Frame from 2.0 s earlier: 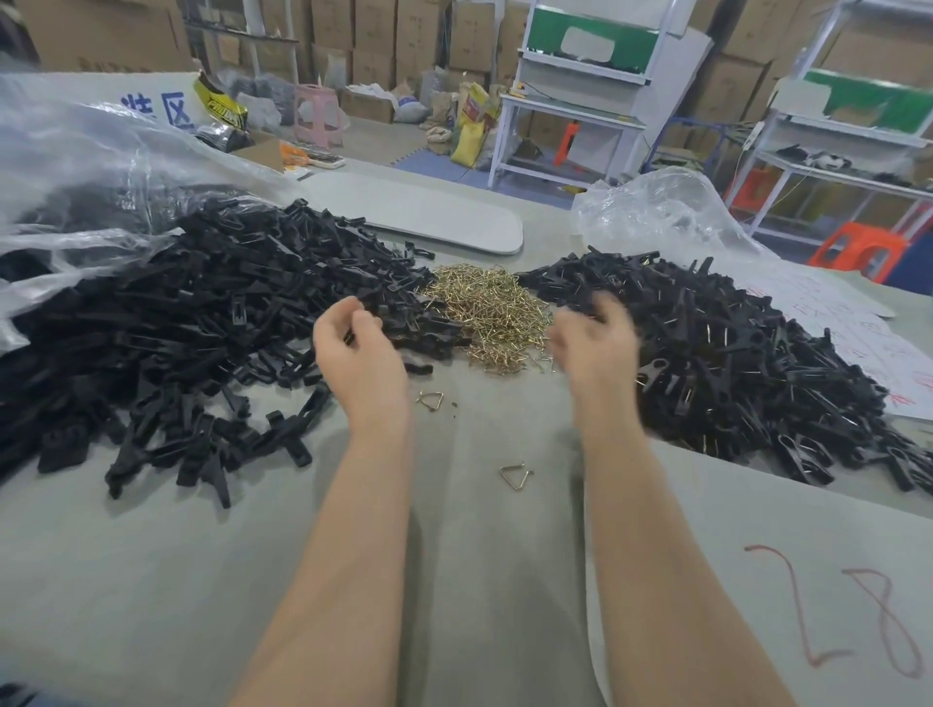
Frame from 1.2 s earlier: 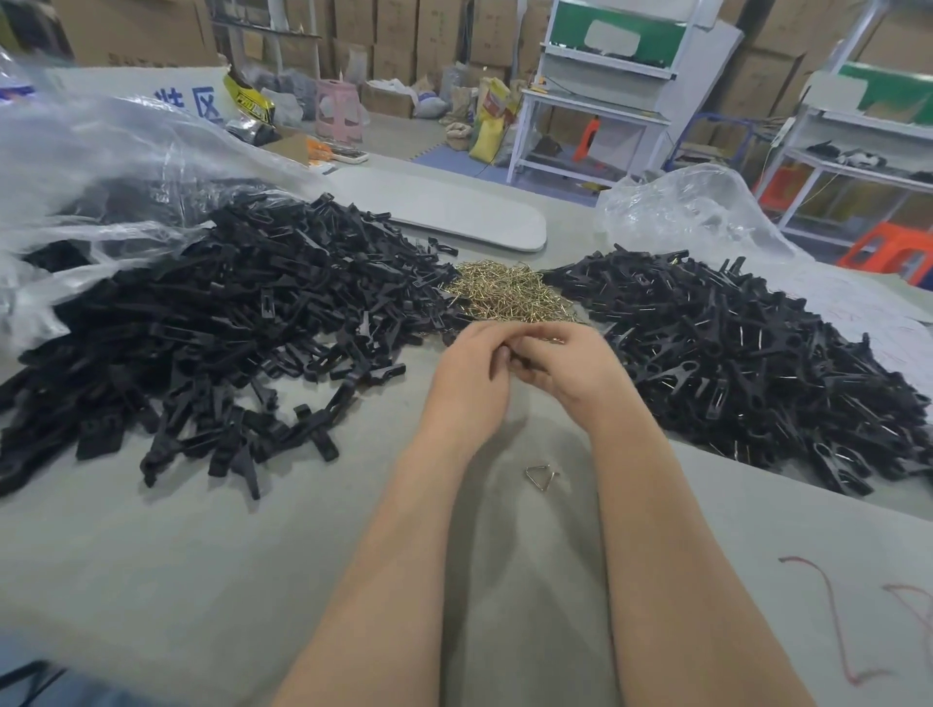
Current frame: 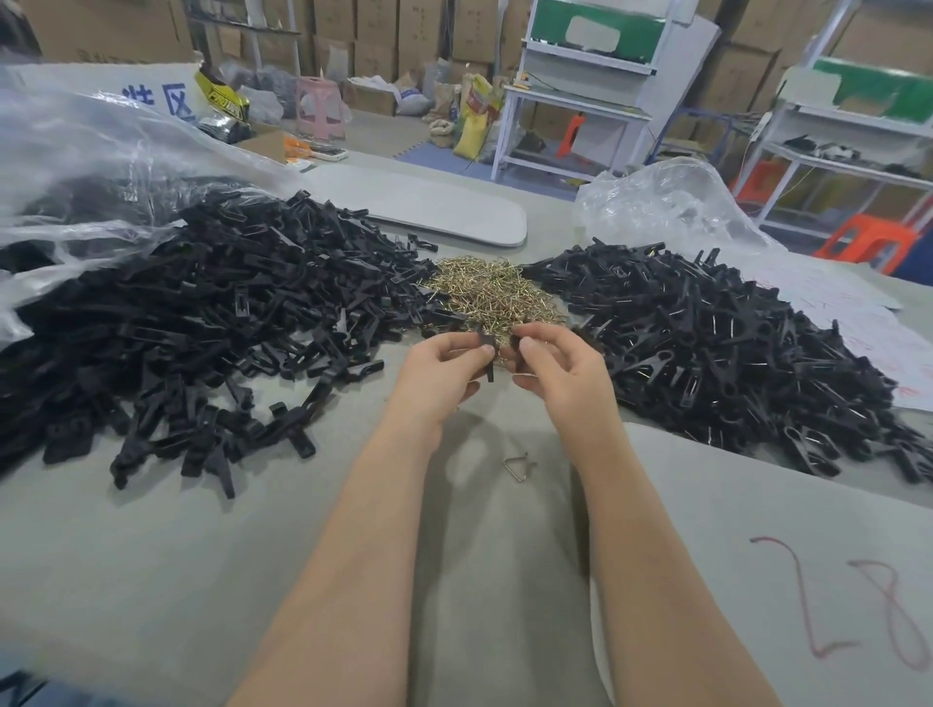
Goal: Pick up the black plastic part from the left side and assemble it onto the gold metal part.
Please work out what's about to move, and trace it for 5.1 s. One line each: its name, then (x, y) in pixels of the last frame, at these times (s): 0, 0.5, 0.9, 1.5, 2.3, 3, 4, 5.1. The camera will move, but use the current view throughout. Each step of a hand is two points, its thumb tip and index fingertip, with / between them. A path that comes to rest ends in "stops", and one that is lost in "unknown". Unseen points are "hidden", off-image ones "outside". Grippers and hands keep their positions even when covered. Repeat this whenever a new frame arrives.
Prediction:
black plastic clip half: (487, 357) (493, 357) (495, 356) (497, 356) (503, 340) (383, 287) (511, 363) (529, 390)
black plastic clip half: (515, 346) (512, 342) (508, 343) (513, 342) (514, 354) (396, 290) (512, 347) (530, 374)
gold wire spring: hidden hidden hidden hidden hidden hidden (545, 350) (542, 378)
left hand: (492, 346)/(488, 336) (499, 348)/(499, 338) (498, 350)/(496, 341) (499, 348)/(496, 341) (500, 336)/(498, 329) (394, 293)/(406, 304) (502, 365)/(503, 346) (524, 393)/(524, 375)
right hand: (527, 345)/(512, 331) (524, 352)/(515, 332) (519, 350)/(508, 331) (522, 348)/(516, 331) (522, 348)/(506, 338) (440, 392)/(439, 384) (551, 340)/(551, 342) (537, 372)/(547, 385)

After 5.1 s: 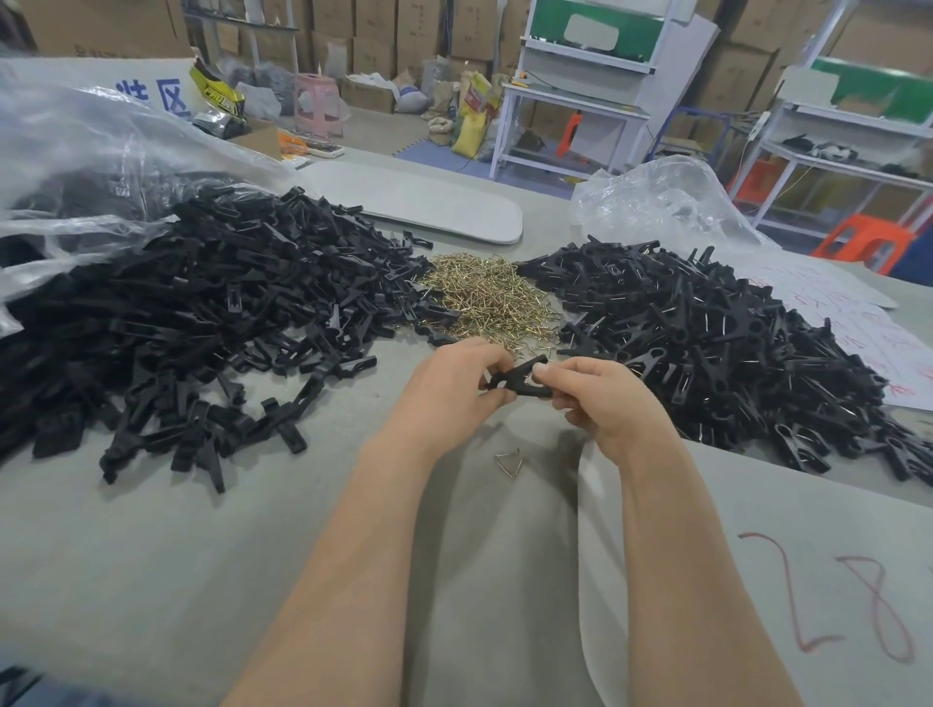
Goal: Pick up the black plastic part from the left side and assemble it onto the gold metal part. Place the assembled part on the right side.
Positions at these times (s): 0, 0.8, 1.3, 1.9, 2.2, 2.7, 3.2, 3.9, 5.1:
black plastic clip half: (520, 386) (543, 383) (497, 365) (495, 371) (499, 374) (505, 376) (506, 380) (515, 381) (549, 375)
black plastic clip half: (522, 370) (521, 369) (487, 353) (491, 352) (498, 355) (502, 357) (503, 363) (518, 364) (548, 354)
gold wire spring: (534, 375) (530, 367) (528, 362) (533, 368) (526, 352) (521, 360) (519, 366) (531, 373) hidden
left hand: (515, 389)/(516, 372) (526, 383)/(536, 356) (489, 369)/(479, 360) (487, 372)/(488, 357) (489, 373)/(492, 359) (490, 374)/(495, 361) (498, 383)/(503, 366) (509, 388)/(516, 369) (536, 387)/(544, 362)
right hand: (529, 369)/(538, 382) (519, 356)/(496, 364) (537, 350)/(526, 378) (547, 367)/(537, 366) (533, 350)/(530, 355) (525, 353)/(522, 368) (525, 362)/(527, 383) (526, 367)/(531, 376) (566, 335)/(501, 364)

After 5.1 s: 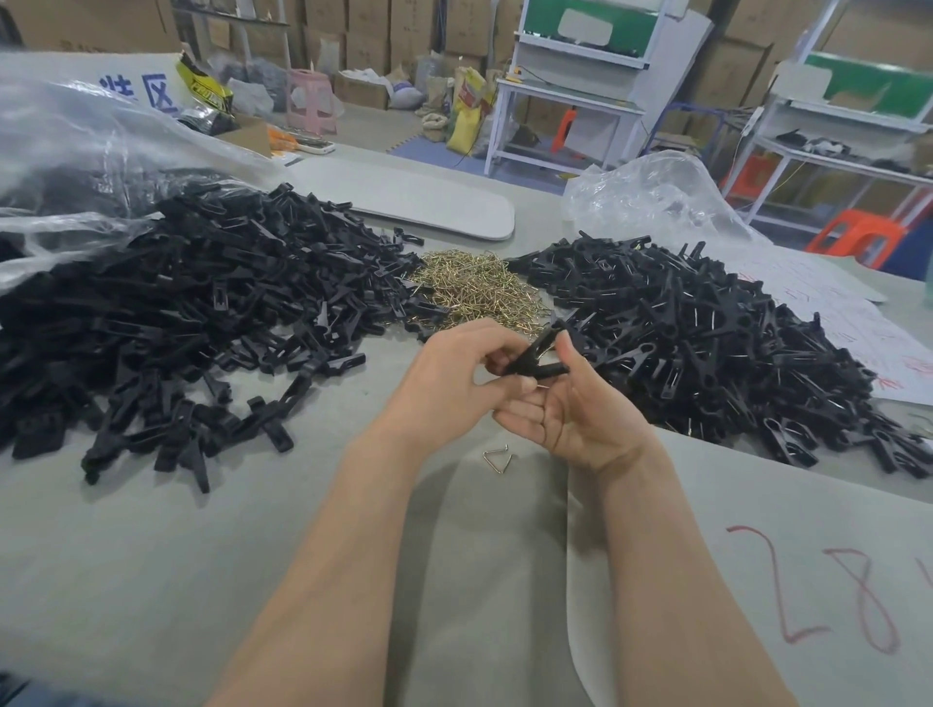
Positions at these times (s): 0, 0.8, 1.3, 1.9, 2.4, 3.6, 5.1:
black plastic clip half: (536, 370) (527, 383) (527, 377) (519, 372) (492, 373) (542, 355) (514, 356)
black plastic clip half: (535, 350) (525, 364) (524, 359) (515, 355) (498, 358) (532, 336) (503, 343)
left hand: (524, 383)/(532, 358) (525, 392)/(530, 367) (532, 385)/(533, 362) (532, 380)/(537, 344) (533, 386)/(540, 320) (543, 363)/(543, 338) (517, 364)/(516, 337)
right hand: (553, 331)/(489, 360) (539, 346)/(488, 370) (542, 345)/(489, 360) (530, 341)/(479, 356) (511, 344)/(466, 355) (558, 321)/(488, 342) (523, 324)/(479, 360)

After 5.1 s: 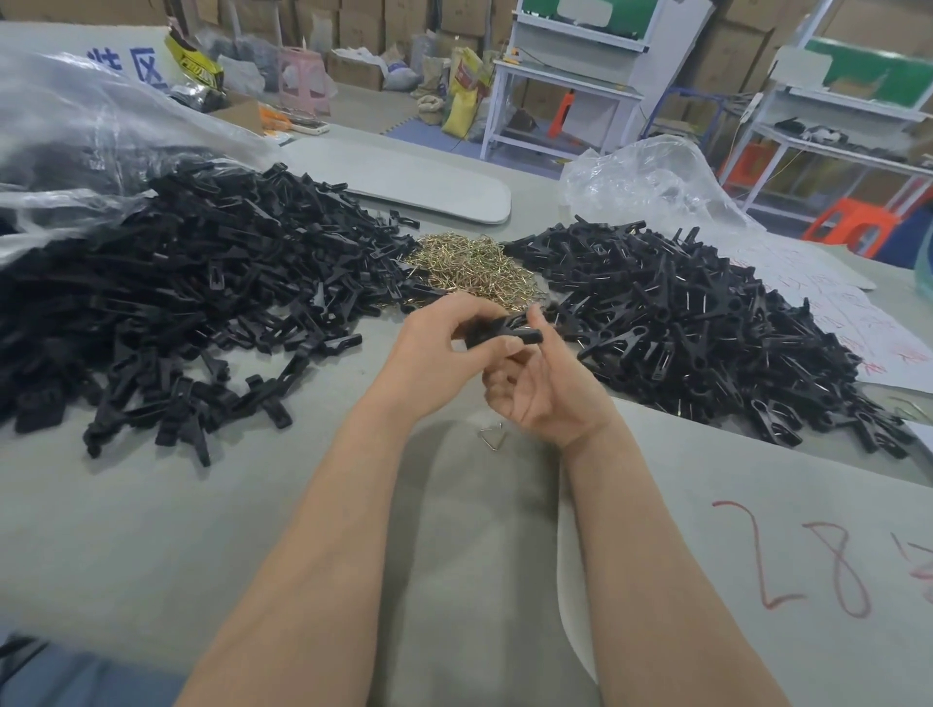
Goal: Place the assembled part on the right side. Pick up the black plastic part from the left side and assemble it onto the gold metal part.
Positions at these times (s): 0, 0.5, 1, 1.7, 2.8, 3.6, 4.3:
black plastic clip half: (510, 337) (487, 332) (387, 294) (428, 311) (499, 343) (508, 358) (534, 348)
black plastic clip half: (500, 324) (474, 323) (383, 282) (425, 298) (500, 326) (506, 339) (533, 329)
gold wire spring: hidden (531, 337) (469, 365) hidden hidden hidden hidden
small clump of gold wire springs: hidden hidden (474, 304) (466, 353) stops
gold wire spring: hidden hidden hidden (492, 339) (519, 330) (520, 344) (546, 335)
left hand: (514, 344)/(513, 318) (494, 337)/(477, 335) (380, 272)/(390, 278) (429, 294)/(429, 297) (489, 346)/(496, 325) (497, 364)/(505, 345) (530, 355)/(539, 327)
right hand: (519, 306)/(476, 341) (528, 330)/(533, 343) (486, 323)/(486, 288) (498, 343)/(483, 327) (524, 328)/(527, 330) (523, 336)/(525, 343) (552, 307)/(487, 340)

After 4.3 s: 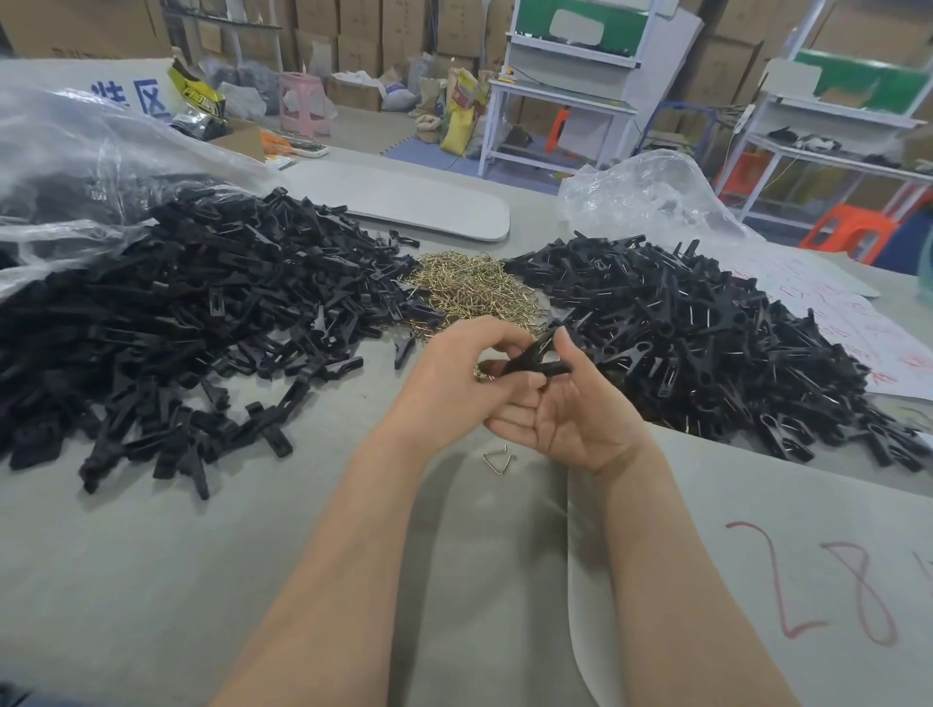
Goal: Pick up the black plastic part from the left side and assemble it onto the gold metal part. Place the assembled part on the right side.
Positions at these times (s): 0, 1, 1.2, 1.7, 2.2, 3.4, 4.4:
black plastic clip half: hidden hidden hidden hidden (492, 336) (491, 340) (507, 356)
left hand: (532, 376)/(540, 348) (355, 302)/(349, 281) (309, 335)/(306, 307) (284, 326)/(273, 300) (481, 335)/(485, 328) (482, 351)/(492, 337) (496, 338)/(499, 332)
right hand: (554, 327)/(488, 362) (553, 253)/(619, 263) (387, 333)/(392, 318) (351, 367)/(354, 358) (486, 352)/(474, 360) (500, 348)/(496, 337) (505, 341)/(496, 335)

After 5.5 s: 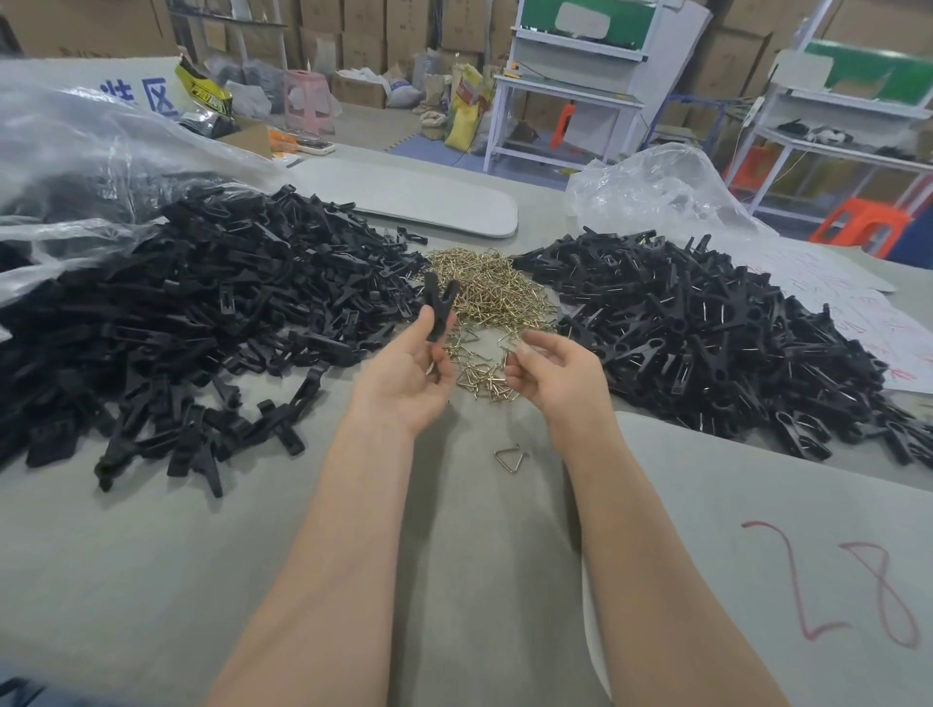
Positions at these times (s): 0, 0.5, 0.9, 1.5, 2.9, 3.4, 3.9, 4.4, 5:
black plastic clip half: (433, 303) (454, 302) (458, 306) (499, 331) (543, 371) (533, 348) hidden hidden hidden
black plastic clip half: (446, 306) (467, 306) (474, 310) (489, 319) (547, 350) (522, 330) hidden hidden hidden
gold wire spring: (507, 351) (505, 350) (509, 355) (549, 324) (541, 356) (530, 336) hidden hidden hidden
left hand: (437, 310)/(451, 311) (455, 309)/(470, 319) (464, 314)/(474, 323) (484, 345)/(480, 316) (543, 381)/(548, 356) (531, 361)/(534, 344) (340, 307)/(339, 298) (365, 321)/(357, 304) (370, 307)/(383, 311)
right hand: (519, 349)/(518, 337) (518, 346)/(507, 327) (517, 346)/(512, 341) (554, 317)/(556, 316) (537, 342)/(494, 363) (546, 312)/(494, 356) (495, 275)/(534, 243) (423, 319)/(410, 306) (453, 320)/(448, 291)

